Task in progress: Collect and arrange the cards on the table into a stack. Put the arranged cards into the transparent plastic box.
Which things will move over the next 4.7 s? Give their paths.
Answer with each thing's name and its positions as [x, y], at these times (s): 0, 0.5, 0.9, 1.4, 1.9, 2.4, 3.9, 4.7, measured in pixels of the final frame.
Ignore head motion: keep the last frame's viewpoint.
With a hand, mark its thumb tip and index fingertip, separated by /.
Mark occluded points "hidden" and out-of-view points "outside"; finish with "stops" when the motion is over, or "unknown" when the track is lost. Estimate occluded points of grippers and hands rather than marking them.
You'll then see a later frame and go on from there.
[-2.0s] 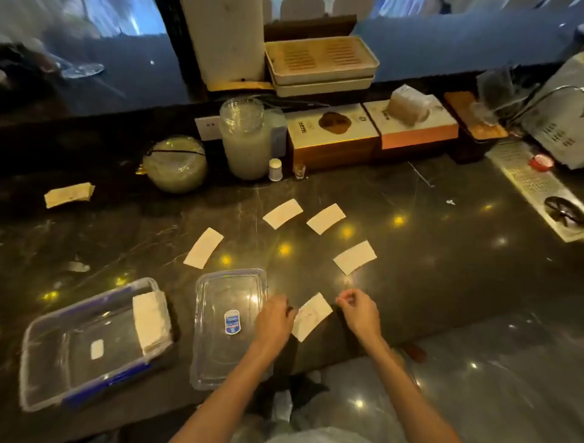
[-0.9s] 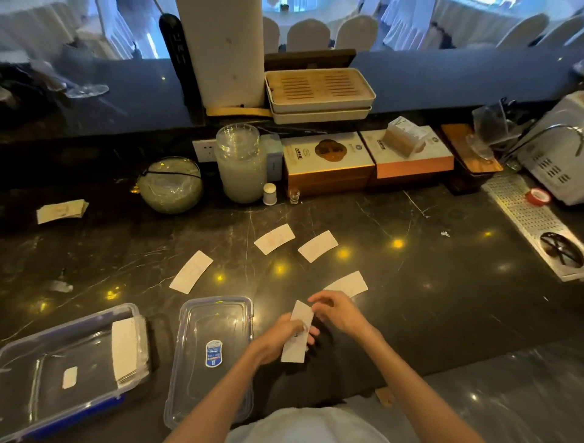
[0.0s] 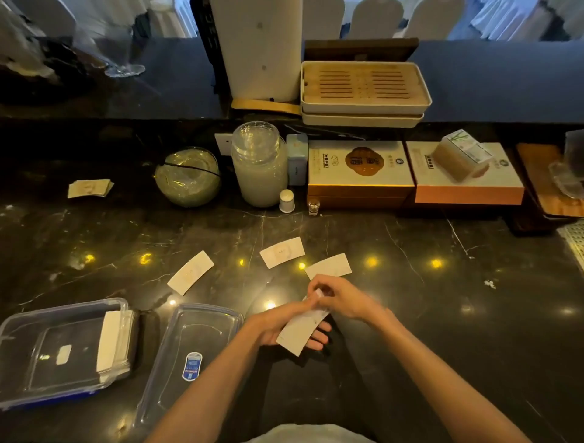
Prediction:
white paper card: [299, 329] [275, 302] [278, 310] [249, 297] [236, 306] [133, 299] [47, 260] [72, 248]
white paper card: [328, 268] [326, 272] [297, 291] hidden hidden hidden hidden hidden
white paper card: [282, 252] [282, 252] [282, 252] [279, 253] [244, 288] hidden hidden hidden
left hand: [319, 296]/[326, 316] [285, 297]/[289, 282] [289, 266]/[307, 290] [257, 289]/[262, 275] [236, 261]/[262, 283] [138, 288]/[148, 273] [26, 263]/[24, 246] [54, 256]/[62, 238]
right hand: [315, 301]/[309, 295] [336, 272]/[339, 256] [300, 272]/[297, 270] [292, 257]/[292, 237] [249, 267]/[242, 267] [189, 269]/[185, 253] [63, 256]/[70, 226] [77, 255]/[78, 240]

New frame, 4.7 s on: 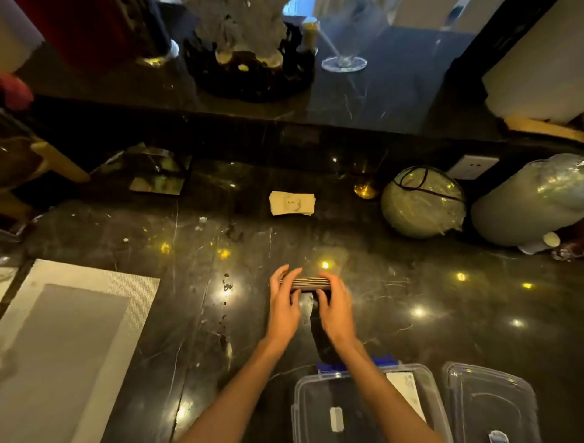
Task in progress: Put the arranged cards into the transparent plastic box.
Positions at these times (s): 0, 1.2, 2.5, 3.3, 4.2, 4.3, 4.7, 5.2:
white paper card: [311, 284] [292, 192] [313, 238] [316, 242] outside outside outside outside
thick stack of white cards: [404, 391] [404, 391] [404, 391] [404, 391] [404, 391] [404, 391] [404, 391] [397, 416]
left hand: [292, 293]/[300, 271] [293, 212]/[276, 198] [304, 261]/[304, 233] [308, 263]/[305, 237] [342, 386]/[334, 381] [354, 413]/[348, 392] [387, 441]/[359, 391] [379, 431]/[356, 399]
right hand: [320, 293]/[319, 275] [309, 212]/[317, 199] [321, 265]/[332, 236] [328, 268]/[337, 239] [373, 389]/[365, 353] [370, 415]/[358, 375] [373, 437]/[365, 393] [424, 422]/[407, 402]

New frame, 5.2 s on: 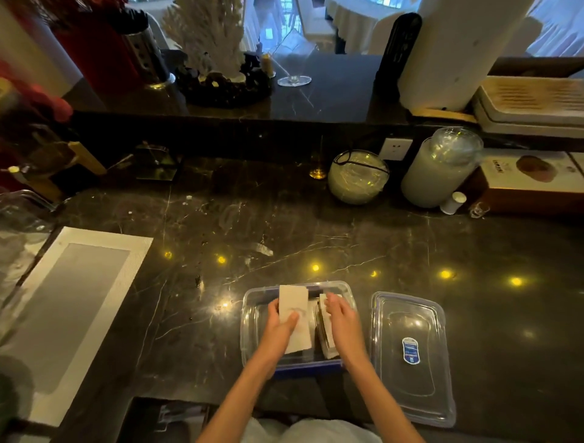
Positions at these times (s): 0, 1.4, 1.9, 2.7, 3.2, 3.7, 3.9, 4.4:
thick stack of white cards: [327, 325] [335, 317] [331, 311] [335, 313] [334, 311] [330, 329] [331, 331] [332, 324]
left hand: [297, 312]/[285, 297] [294, 319]/[281, 305] [332, 316]/[335, 314] [333, 323]/[323, 310] [328, 326]/[329, 307] [330, 322]/[327, 318] [305, 319]/[309, 312] [292, 330]/[284, 316]
right hand: [326, 300]/[319, 294] [303, 323]/[302, 319] [334, 314]/[331, 316] [330, 323]/[343, 293] [333, 320]/[336, 295] [340, 311]/[333, 300] [337, 316]/[325, 299] [306, 321]/[303, 301]

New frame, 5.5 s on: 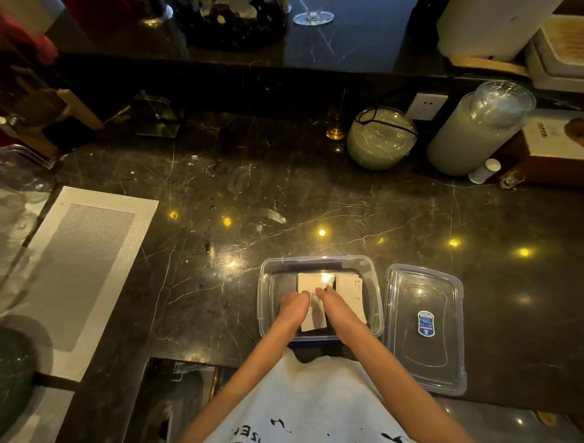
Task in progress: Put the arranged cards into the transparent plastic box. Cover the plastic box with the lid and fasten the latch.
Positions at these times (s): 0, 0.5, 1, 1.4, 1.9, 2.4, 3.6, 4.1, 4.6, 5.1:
white paper card: [312, 301] [306, 240] [306, 240] [306, 240] [308, 228] [310, 229] [311, 234] stops
thick stack of white cards: [351, 298] [351, 298] [351, 298] [351, 298] [340, 230] [343, 236] stops
clear plastic box with blue latches: [319, 300] [321, 298] [314, 232] [313, 225] [312, 234] stops
clear plastic lid with blue sticker: [426, 325] [426, 325] [426, 325] [426, 325] [426, 325] [426, 325] [425, 305] [314, 229] stops
left hand: [306, 293]/[308, 298] [273, 293]/[259, 278] [277, 206]/[279, 212] [276, 216]/[263, 196] [311, 237]/[309, 217] [328, 227]/[327, 208] [400, 282]/[382, 258] [263, 215]/[266, 206] [269, 213]/[263, 210] [270, 210]/[266, 202]
right hand: [315, 289]/[321, 286] [374, 280]/[380, 273] [375, 218]/[351, 228] [365, 218]/[366, 216] [334, 237]/[339, 220] [361, 232]/[364, 220] [456, 340]/[456, 325] [374, 246]/[381, 238] [360, 232]/[357, 219] [362, 236]/[367, 222]

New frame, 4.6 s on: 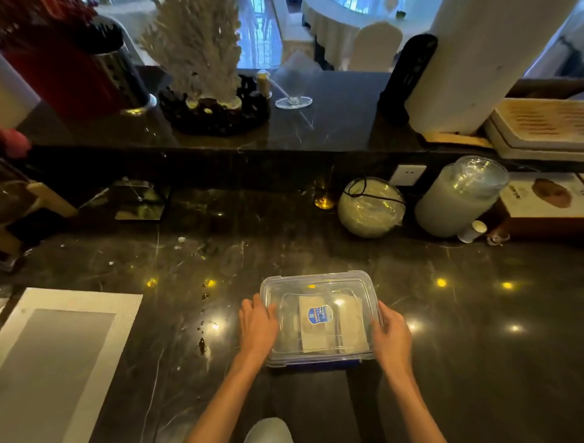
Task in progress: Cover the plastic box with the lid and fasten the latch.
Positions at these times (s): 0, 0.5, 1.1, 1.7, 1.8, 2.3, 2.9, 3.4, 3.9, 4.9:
clear plastic box with blue latches: [320, 322] [322, 320] [321, 319] [319, 322] [321, 321] [323, 318] [322, 318] [322, 318] [320, 318] [313, 303]
clear plastic lid with blue sticker: [319, 316] [321, 316] [322, 315] [320, 316] [321, 317] [322, 312] [322, 313] [321, 312] [320, 312] [314, 299]
left hand: [271, 303]/[263, 298] [272, 300]/[266, 288] [275, 299]/[267, 276] [292, 299]/[277, 281] [296, 324]/[282, 318] [300, 330]/[286, 313] [294, 312]/[287, 305] [294, 311]/[286, 302] [295, 315]/[286, 311] [272, 319]/[250, 300]
right hand: [373, 320]/[368, 303] [375, 322]/[377, 305] [372, 321]/[379, 308] [353, 323]/[376, 330] [355, 303]/[372, 306] [346, 284]/[347, 298] [347, 302]/[350, 306] [355, 322]/[364, 310] [355, 312]/[359, 299] [358, 303]/[365, 291]

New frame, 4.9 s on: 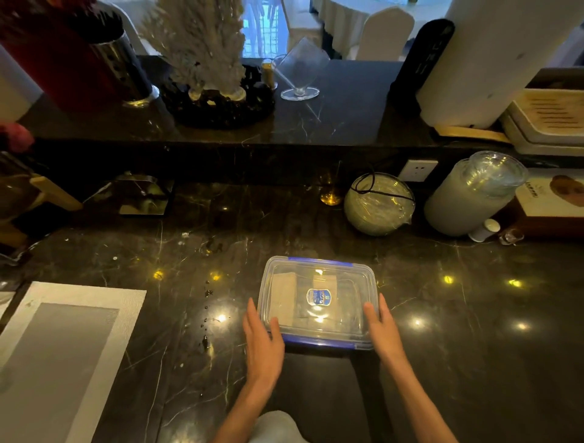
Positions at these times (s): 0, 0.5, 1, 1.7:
clear plastic box with blue latches: [318, 303] [301, 271] [278, 213] [278, 210]
clear plastic lid with blue sticker: [318, 299] [301, 265] [279, 209] [278, 205]
left hand: [275, 319]/[254, 299] [289, 319]/[283, 286] [269, 253]/[262, 223] [261, 257]/[260, 222]
right hand: [364, 304]/[371, 292] [321, 308]/[334, 275] [296, 241]/[306, 217] [294, 247]/[301, 220]

